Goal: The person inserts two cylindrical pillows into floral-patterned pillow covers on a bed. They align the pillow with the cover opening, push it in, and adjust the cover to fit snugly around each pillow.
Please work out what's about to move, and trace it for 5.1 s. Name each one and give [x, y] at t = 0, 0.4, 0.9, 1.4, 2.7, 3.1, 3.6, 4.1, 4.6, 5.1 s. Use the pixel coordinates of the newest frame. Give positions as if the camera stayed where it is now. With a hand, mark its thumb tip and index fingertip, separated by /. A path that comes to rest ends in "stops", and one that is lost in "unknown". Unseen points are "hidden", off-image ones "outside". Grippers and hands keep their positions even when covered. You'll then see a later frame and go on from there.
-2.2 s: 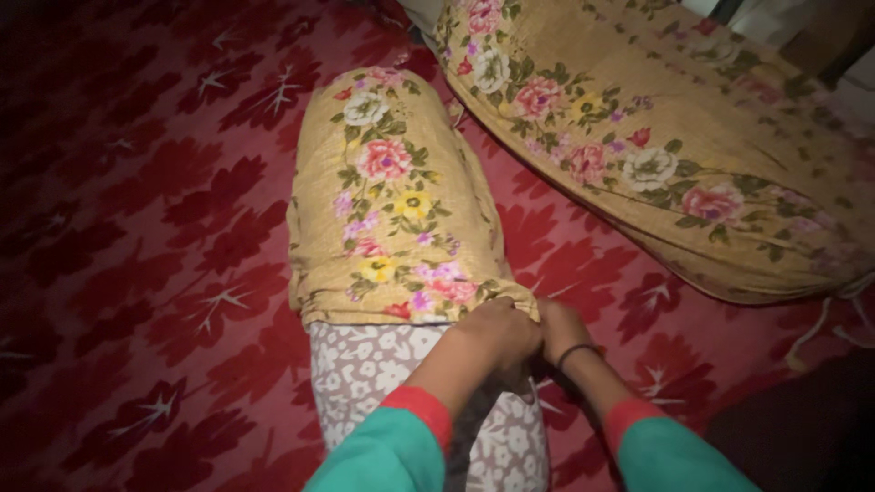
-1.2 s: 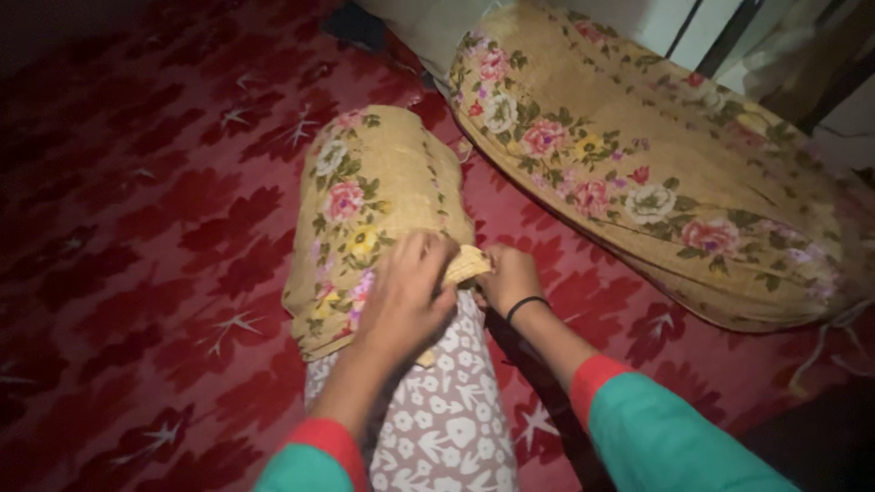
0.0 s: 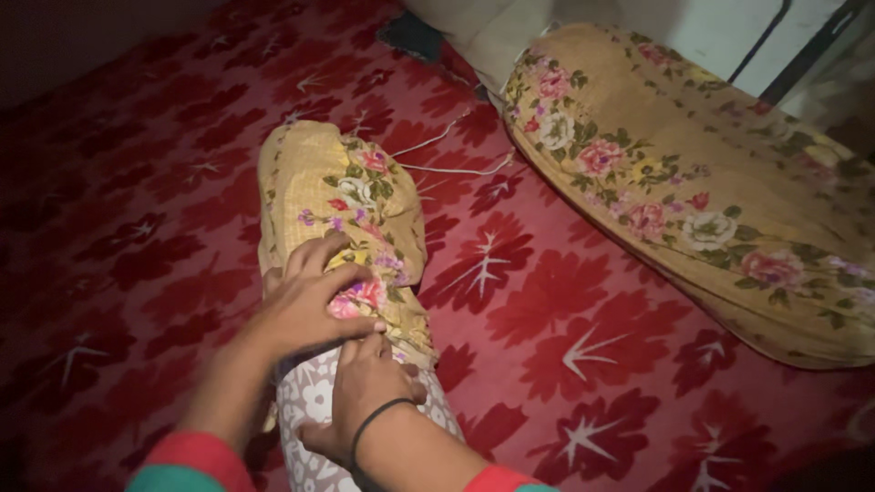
yellow floral pillow cover: [339, 219] [328, 214] [332, 213] [381, 209] [403, 252] [390, 245] [303, 221] [281, 261] [254, 285] [272, 329]
mauve bolster with white flowers: [335, 390] [363, 359] [362, 349] [405, 350] [466, 401] [451, 388] [469, 320] [453, 350] [438, 361] [433, 402]
left hand: [365, 333]/[365, 280] [333, 268]/[340, 247] [382, 274]/[376, 247] [338, 234]/[313, 240] [511, 294]/[517, 287] [470, 273]/[477, 257] [324, 233]/[332, 214] [393, 273]/[360, 240] [302, 277]/[300, 265] [400, 333]/[387, 304]
right hand: [299, 444]/[368, 357] [303, 434]/[351, 374] [326, 398]/[344, 379] [444, 304]/[489, 270] [502, 343]/[525, 327] [488, 339]/[495, 331] [437, 337]/[431, 317] [412, 308]/[428, 284] [392, 369]/[405, 363] [434, 346]/[438, 341]

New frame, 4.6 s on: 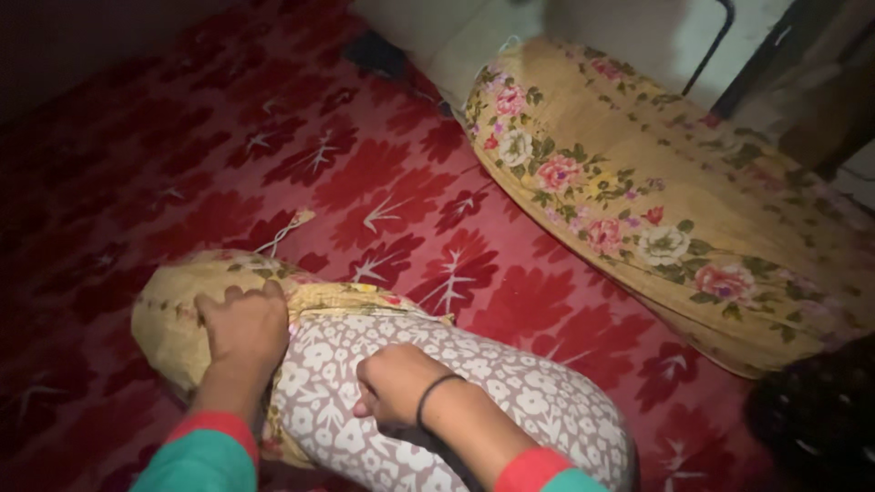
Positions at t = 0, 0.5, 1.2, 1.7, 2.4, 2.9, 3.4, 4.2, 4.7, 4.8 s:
yellow floral pillow cover: [219, 321] [239, 368] [233, 377] [236, 278] [242, 291] [236, 298] [201, 320] [172, 421] [169, 437] [165, 441]
mauve bolster with white flowers: [417, 390] [413, 430] [417, 428] [435, 364] [431, 376] [426, 387] [414, 416] [363, 459] [368, 475] [362, 480]
left hand: [270, 309]/[269, 295] [377, 361]/[364, 328] [368, 321]/[371, 302] [284, 264]/[281, 264] [357, 299]/[328, 261] [318, 290]/[316, 266] [294, 308]/[294, 279] [297, 375]/[296, 366] [306, 376]/[296, 371] [303, 372]/[288, 375]
right hand: [364, 409]/[378, 401] [411, 377]/[416, 370] [418, 360]/[427, 353] [394, 343]/[396, 335] [387, 417]/[383, 393] [346, 359]/[358, 333] [318, 428]/[337, 418] [381, 417]/[393, 402] [387, 414]/[395, 414] [392, 413]/[394, 413]

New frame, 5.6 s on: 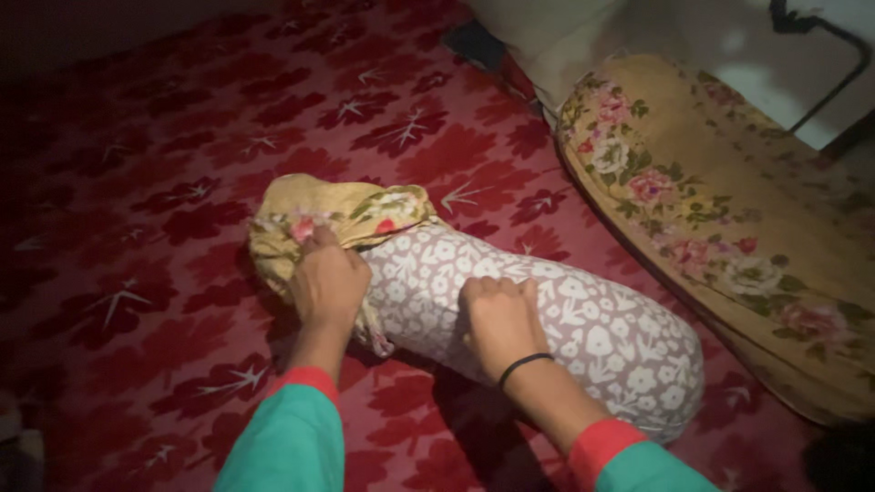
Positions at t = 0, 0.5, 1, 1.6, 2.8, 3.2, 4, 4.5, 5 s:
yellow floral pillow cover: [314, 225] [311, 246] [296, 268] [279, 273] [257, 267] [302, 173] [291, 163] [373, 228] [505, 260]
mauve bolster with white flowers: [492, 312] [499, 330] [474, 341] [451, 351] [437, 358] [457, 319] [559, 397] [628, 401] outside
left hand: [350, 252]/[321, 229] [392, 260]/[349, 214] [298, 260]/[287, 226] [342, 287]/[334, 248] [285, 254]/[261, 242] [321, 195]/[279, 148] [545, 185]/[521, 123] [544, 334]/[539, 311] [699, 343]/[674, 351]
right hand: [471, 335]/[476, 305] [421, 317]/[429, 271] [405, 329]/[421, 317] [403, 335]/[411, 337] [421, 328]/[421, 325] [456, 339]/[463, 336] [342, 131]/outside [485, 160]/[464, 104] [676, 63]/[664, 20]

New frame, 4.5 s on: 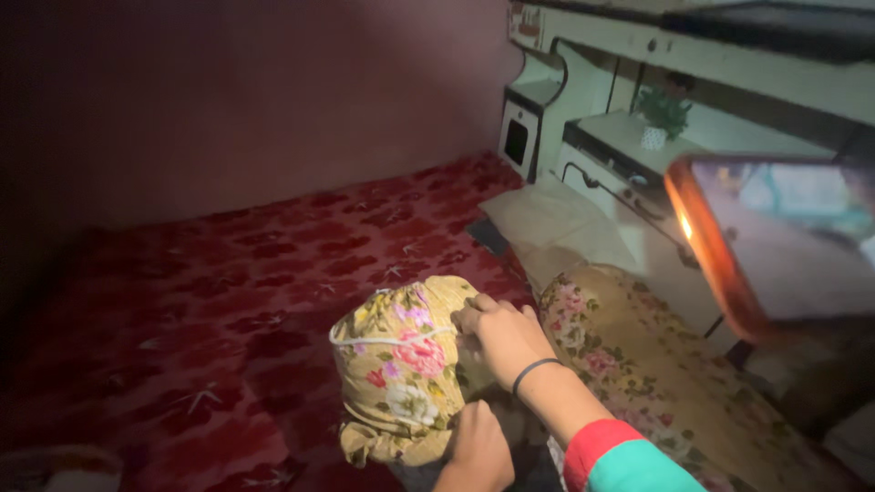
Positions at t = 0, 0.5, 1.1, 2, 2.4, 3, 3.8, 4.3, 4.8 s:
yellow floral pillow cover: [407, 366] [476, 389] [466, 410] [517, 391] [471, 319] [394, 255] [406, 151] outside [318, 110]
mauve bolster with white flowers: [526, 471] outside outside [397, 401] stops
left hand: [504, 449]/[502, 433] [604, 465]/[588, 470] outside/[598, 436] [486, 260]/[474, 247] [501, 139]/[454, 114] [364, 39]/[341, 51] [341, 116]/[332, 99] outside outside
right hand: [462, 346]/[456, 322] [516, 330]/[510, 319] [537, 355]/[535, 338] [561, 187]/[576, 164] [546, 29]/outside [411, 177]/[401, 8] outside outside outside

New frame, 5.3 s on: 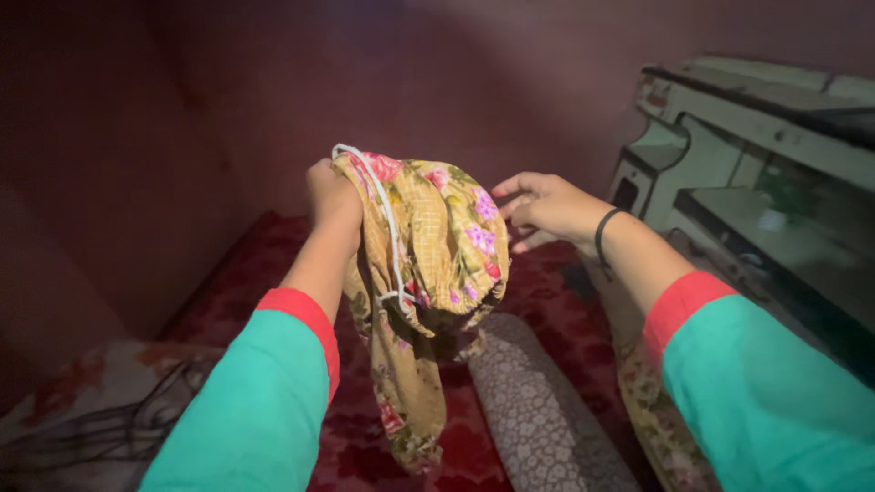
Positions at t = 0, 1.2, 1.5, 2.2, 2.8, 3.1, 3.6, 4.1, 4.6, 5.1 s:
yellow floral pillow cover: [417, 267] [193, 476] outside outside outside outside outside hidden hidden hidden
left hand: [353, 161]/[361, 169] [54, 407]/[48, 398] [48, 468]/[38, 461] outside [154, 464]/[132, 429] [232, 422]/[216, 374] [392, 384]/[374, 324] [519, 382]/[505, 313] [652, 417]/[637, 337] [754, 473]/[726, 389]
right hand: [508, 219]/[493, 196] [154, 452]/[140, 381] outside/[115, 437] outside/[161, 474] [218, 457]/[232, 406] [308, 412]/[319, 370] [465, 373]/[473, 332] [621, 380]/[632, 337] [791, 433]/[804, 390] outside

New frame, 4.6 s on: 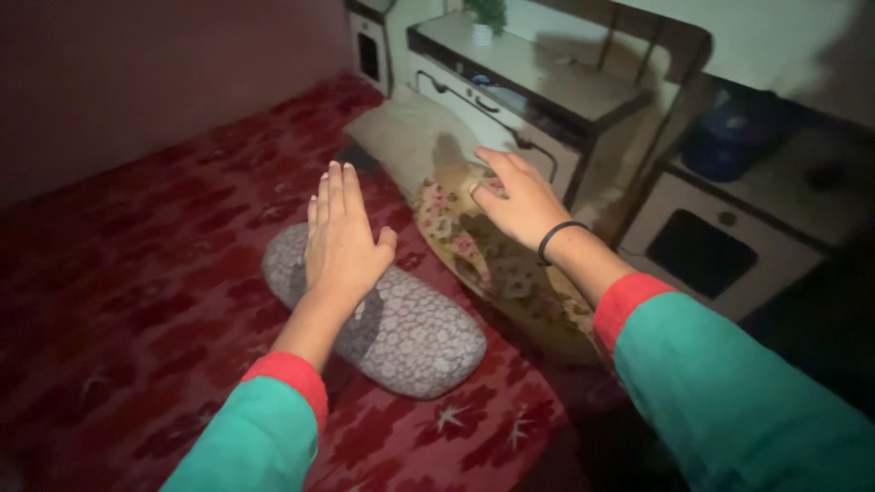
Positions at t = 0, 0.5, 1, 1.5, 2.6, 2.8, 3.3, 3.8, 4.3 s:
large bolster in yellow floral cover: [506, 267] [506, 267] [506, 267] [506, 267] [522, 261] [524, 262] [525, 260] [526, 263] [519, 253]
left hand: [387, 233]/[343, 165] [475, 235]/[437, 179] [504, 279]/[479, 236] [508, 284]/[487, 252] [512, 277]/[485, 259] [510, 278]/[483, 260] [500, 272]/[453, 284] [485, 282]/[479, 293] [481, 268]/[480, 274]
right hand: [476, 189]/[479, 150] [562, 207]/[569, 173] [569, 241]/[574, 216] [561, 257]/[565, 238] [530, 261]/[566, 242] [530, 262]/[566, 247] [533, 255]/[571, 242] [541, 239]/[560, 243] [550, 218]/[564, 224]

